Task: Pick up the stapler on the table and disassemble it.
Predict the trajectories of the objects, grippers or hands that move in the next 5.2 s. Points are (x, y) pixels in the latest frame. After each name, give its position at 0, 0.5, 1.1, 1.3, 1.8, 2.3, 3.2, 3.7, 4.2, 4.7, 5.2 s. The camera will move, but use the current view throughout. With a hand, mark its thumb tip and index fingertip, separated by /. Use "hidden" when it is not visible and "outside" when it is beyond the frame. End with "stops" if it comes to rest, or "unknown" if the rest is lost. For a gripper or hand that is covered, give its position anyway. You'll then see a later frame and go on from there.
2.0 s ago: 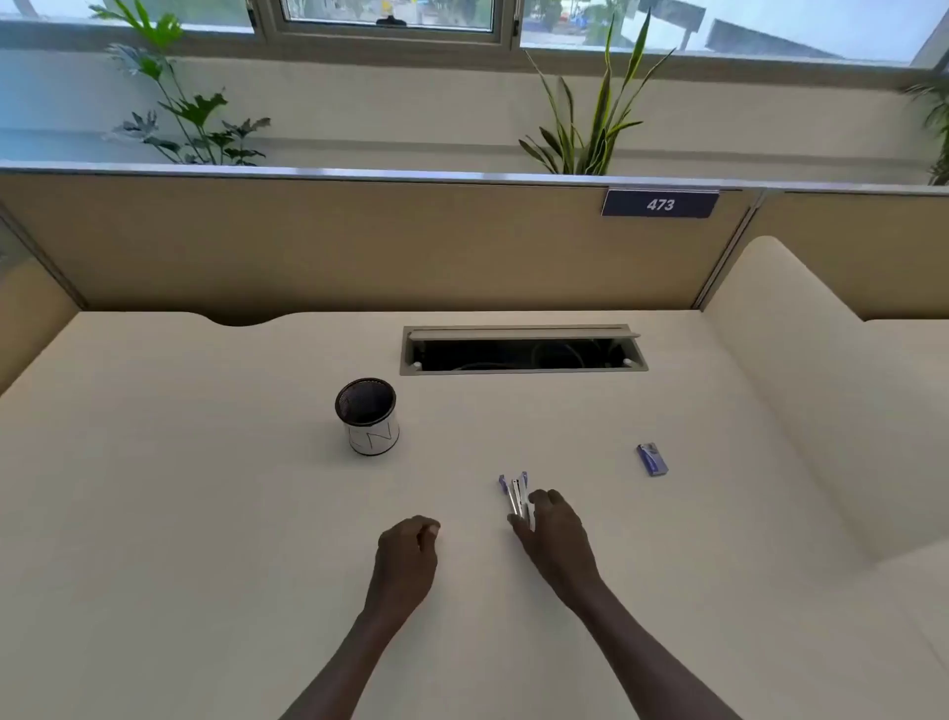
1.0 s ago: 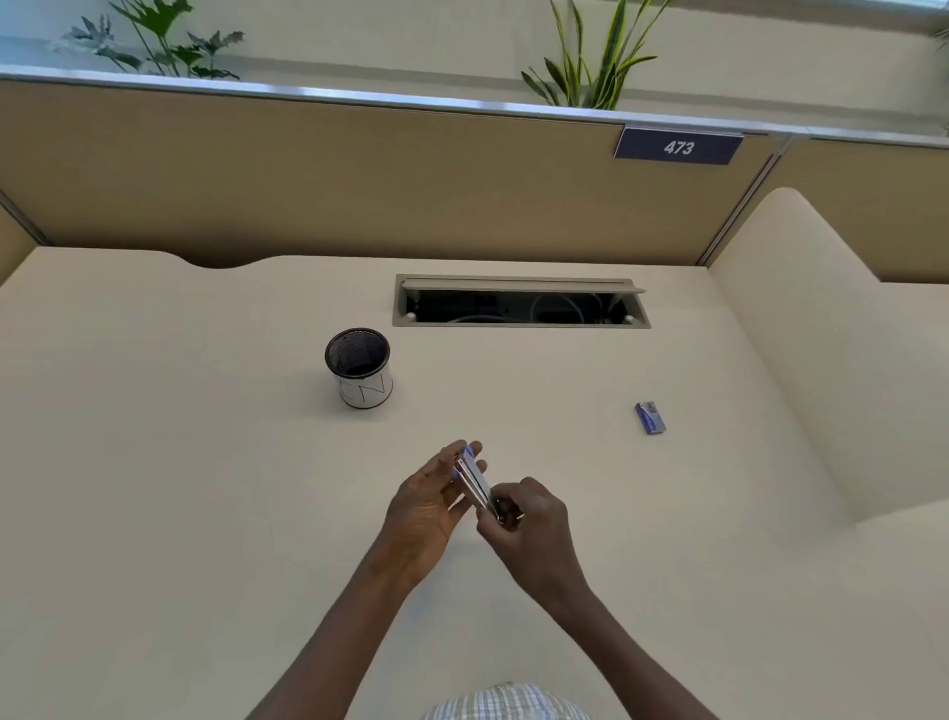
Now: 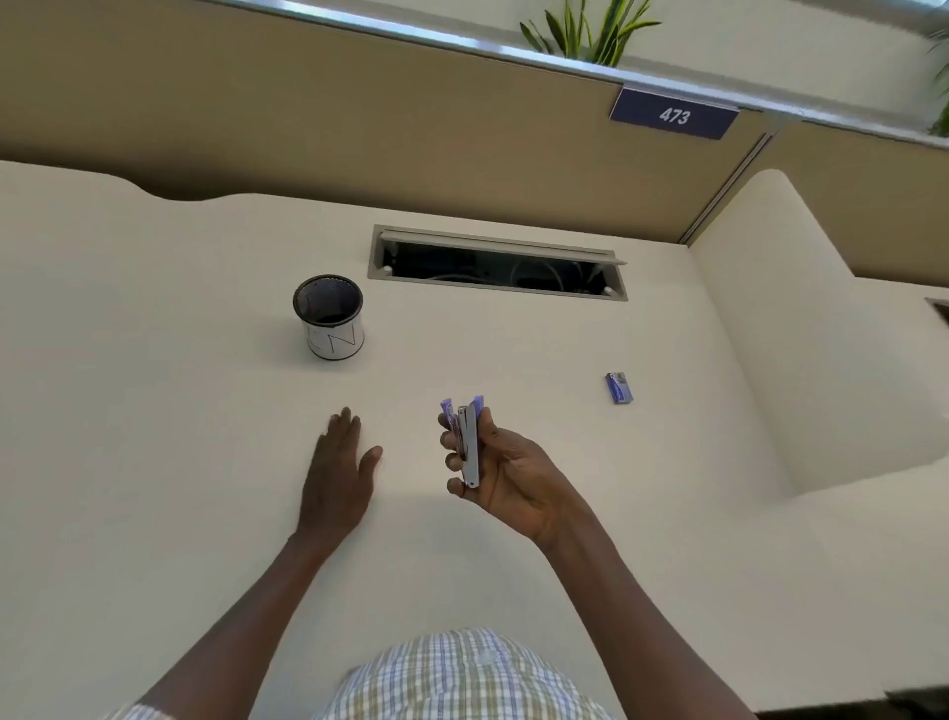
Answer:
metal stapler with blue tips: (467, 441) (462, 456) (465, 452) (461, 451) (462, 451) (460, 450) (464, 426) (485, 408) (500, 406) (500, 392) (534, 435)
left hand: (372, 451)/(353, 420) (376, 461)/(353, 429) (376, 461)/(353, 429) (376, 462)/(353, 430) (376, 461)/(353, 431) (379, 462)/(354, 430) (450, 413)/(452, 400) (474, 399)/(470, 390) (463, 391)/(451, 369) (437, 380)/(431, 355) (486, 382)/(493, 355)
right hand: (474, 406)/(436, 424) (464, 422)/(439, 435) (465, 421)/(444, 432) (465, 419)/(442, 429) (467, 419)/(432, 431) (467, 418)/(422, 433) (463, 399)/(443, 426) (505, 356)/(471, 392) (514, 369)/(504, 370) (532, 400)/(528, 402) (529, 395)/(521, 415)

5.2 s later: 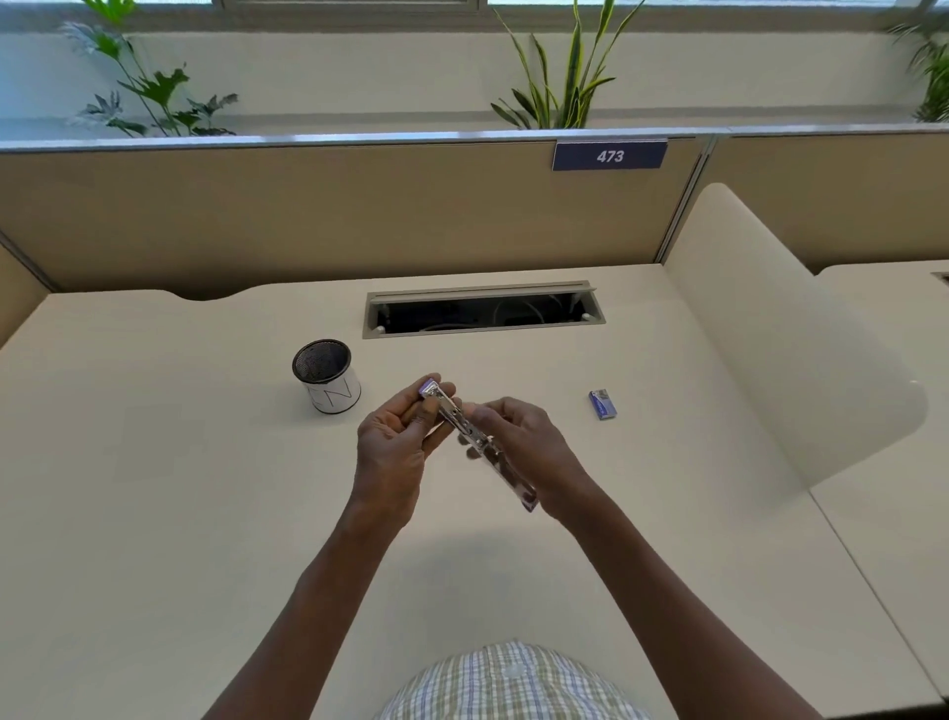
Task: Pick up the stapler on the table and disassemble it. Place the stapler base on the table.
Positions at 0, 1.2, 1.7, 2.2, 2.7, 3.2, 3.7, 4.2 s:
metal stapler with blue tips: (479, 442) (476, 458) (470, 455) (487, 471) (474, 404) (466, 415) (468, 425) (459, 416)
left hand: (431, 400)/(436, 377) (434, 406)/(438, 391) (424, 407)/(429, 391) (440, 420)/(448, 406) (422, 424)/(459, 419) (438, 422)/(464, 407) (440, 410)/(455, 403) (395, 400)/(446, 402)
right hand: (463, 406)/(467, 426) (463, 418)/(455, 420) (469, 447)/(458, 445) (469, 460)/(463, 467) (495, 421)/(492, 417) (497, 434)/(491, 433) (469, 436)/(474, 433) (465, 409)/(449, 441)

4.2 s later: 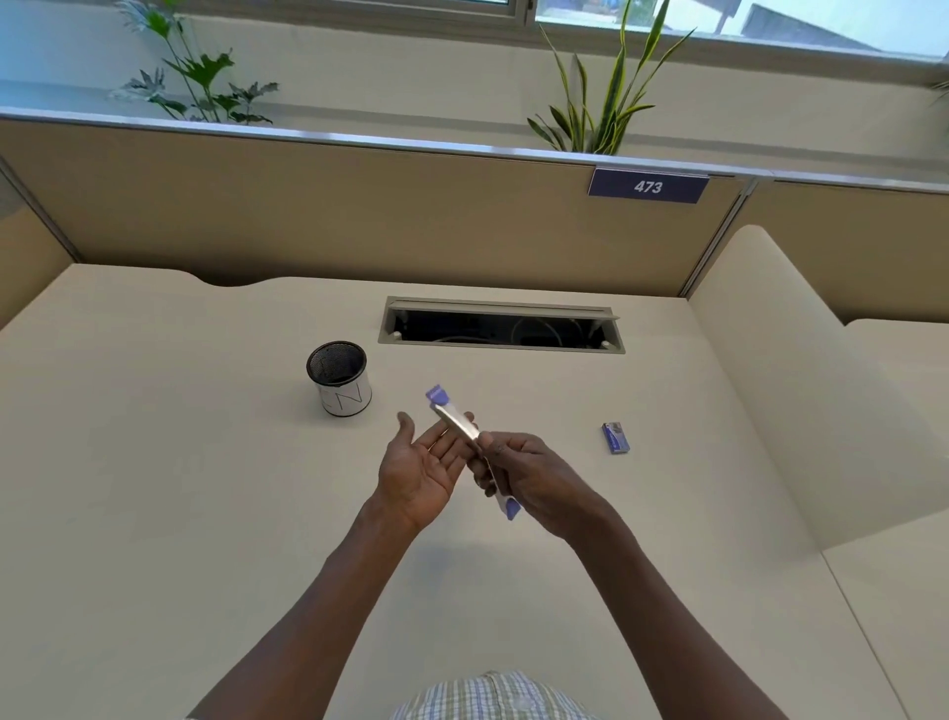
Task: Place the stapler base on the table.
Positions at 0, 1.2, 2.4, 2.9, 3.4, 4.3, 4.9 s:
metal stapler with blue tips: (473, 441) (489, 463) (484, 461) (470, 440) (463, 439) (469, 450) (468, 459)
left hand: (408, 414)/(459, 421) (455, 416)/(461, 416) (458, 438)/(462, 422) (448, 429)/(446, 427) (440, 432)/(443, 428) (447, 434)/(444, 428) (437, 436)/(445, 426)
right hand: (480, 435)/(459, 465) (484, 445)/(477, 466) (484, 442)/(478, 471) (478, 436)/(474, 468) (467, 439)/(463, 473) (468, 443)/(460, 473) (466, 450)/(462, 481)

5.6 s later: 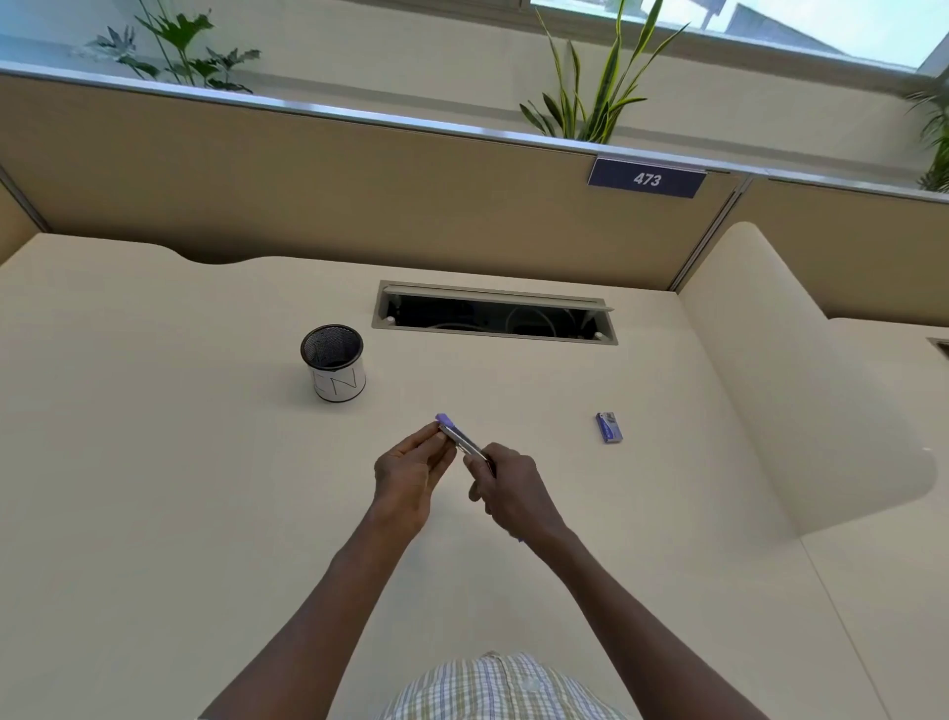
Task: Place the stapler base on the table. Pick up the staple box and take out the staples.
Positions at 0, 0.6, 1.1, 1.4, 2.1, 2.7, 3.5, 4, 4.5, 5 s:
metal stapler with blue tips: (470, 447) (470, 456) (483, 465) (478, 460) (466, 490) (447, 463) (482, 428) (483, 433) (491, 445) (491, 445)
left hand: (443, 441)/(445, 426) (438, 451)/(449, 446) (421, 452)/(430, 451) (420, 459)/(426, 453) (429, 443)/(432, 441) (423, 444)/(425, 443) (349, 453)/(319, 437) stops
right hand: (472, 455)/(476, 478) (481, 469)/(483, 485) (489, 478)/(492, 498) (482, 473)/(484, 494) (450, 492)/(450, 498) (465, 487)/(474, 497) (500, 449)/(500, 453) (485, 447)/(496, 453) (465, 458)/(466, 467) (457, 460)/(458, 477)

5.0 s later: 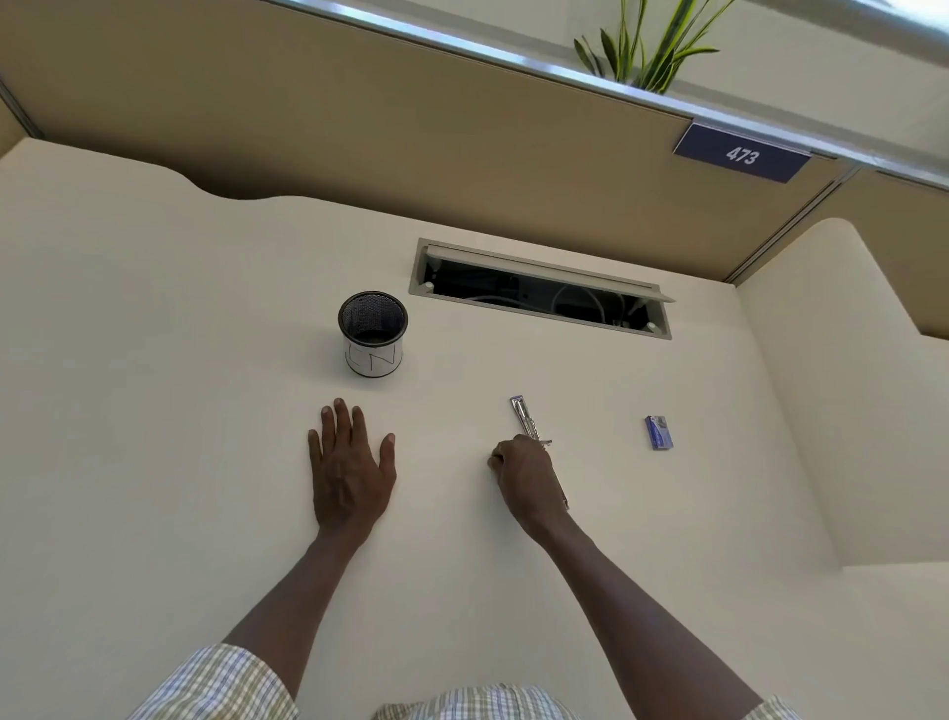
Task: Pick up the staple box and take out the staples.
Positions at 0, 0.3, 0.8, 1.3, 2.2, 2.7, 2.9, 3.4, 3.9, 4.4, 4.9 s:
small blue staple box: (658, 432) (658, 432) (658, 432) (658, 432) (656, 425) (647, 429) (627, 424) (580, 437) (571, 430) (567, 435) (566, 443)
left hand: (384, 438)/(352, 415) (388, 438)/(355, 415) (385, 438)/(355, 417) (384, 440)/(352, 418) (405, 447)/(384, 425) (467, 448)/(455, 430) (507, 449)/(504, 435) (596, 456)/(580, 421) (571, 436)/(568, 420) (563, 440)/(560, 416) (565, 448)/(565, 427)
right hand: (502, 457)/(501, 475) (472, 416)/(472, 430) (395, 315)/(392, 325) (422, 295)/(414, 308) (656, 455)/(663, 441) (655, 455)/(655, 450) (638, 454)/(641, 440) (613, 480)/(616, 462) (611, 480)/(622, 450) (627, 481)/(623, 472) (611, 478)/(603, 478)

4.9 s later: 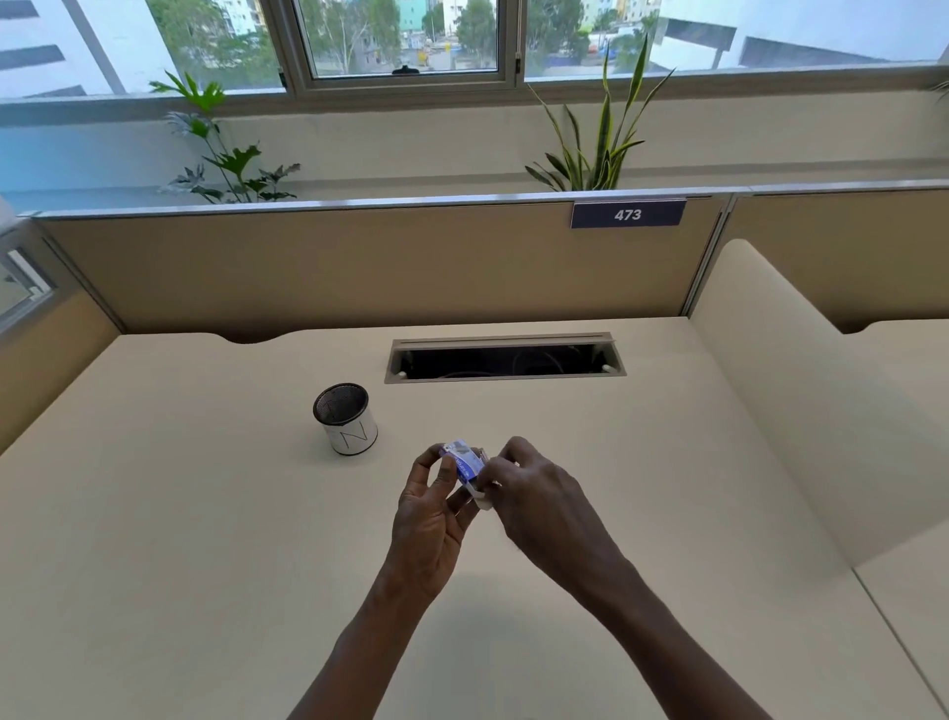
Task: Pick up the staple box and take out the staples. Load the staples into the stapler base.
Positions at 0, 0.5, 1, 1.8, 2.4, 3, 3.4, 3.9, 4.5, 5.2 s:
small blue staple box: (466, 462) (461, 466) (462, 474) (473, 471) (476, 479) (496, 479) (567, 453) (592, 447) (598, 432) (598, 434)
short strip of staples: hidden (499, 473) (559, 508) hidden hidden hidden (553, 514) (553, 514) (553, 514) hidden
left hand: (449, 460)/(456, 447) (449, 469)/(453, 454) (448, 477)/(453, 463) (455, 471)/(464, 455) (458, 475)/(465, 456) (485, 485)/(483, 464) (412, 511)/(410, 501) (412, 506)/(386, 490) (419, 506)/(394, 491) (426, 521)/(403, 502)
right hand: (488, 477)/(486, 481) (505, 471)/(505, 473) (568, 512)/(566, 519) (495, 515)/(488, 496) (497, 497)/(492, 491) (497, 505)/(505, 501) (565, 474)/(572, 471) (600, 464)/(601, 465) (595, 447)/(612, 440) (498, 490)/(508, 495)

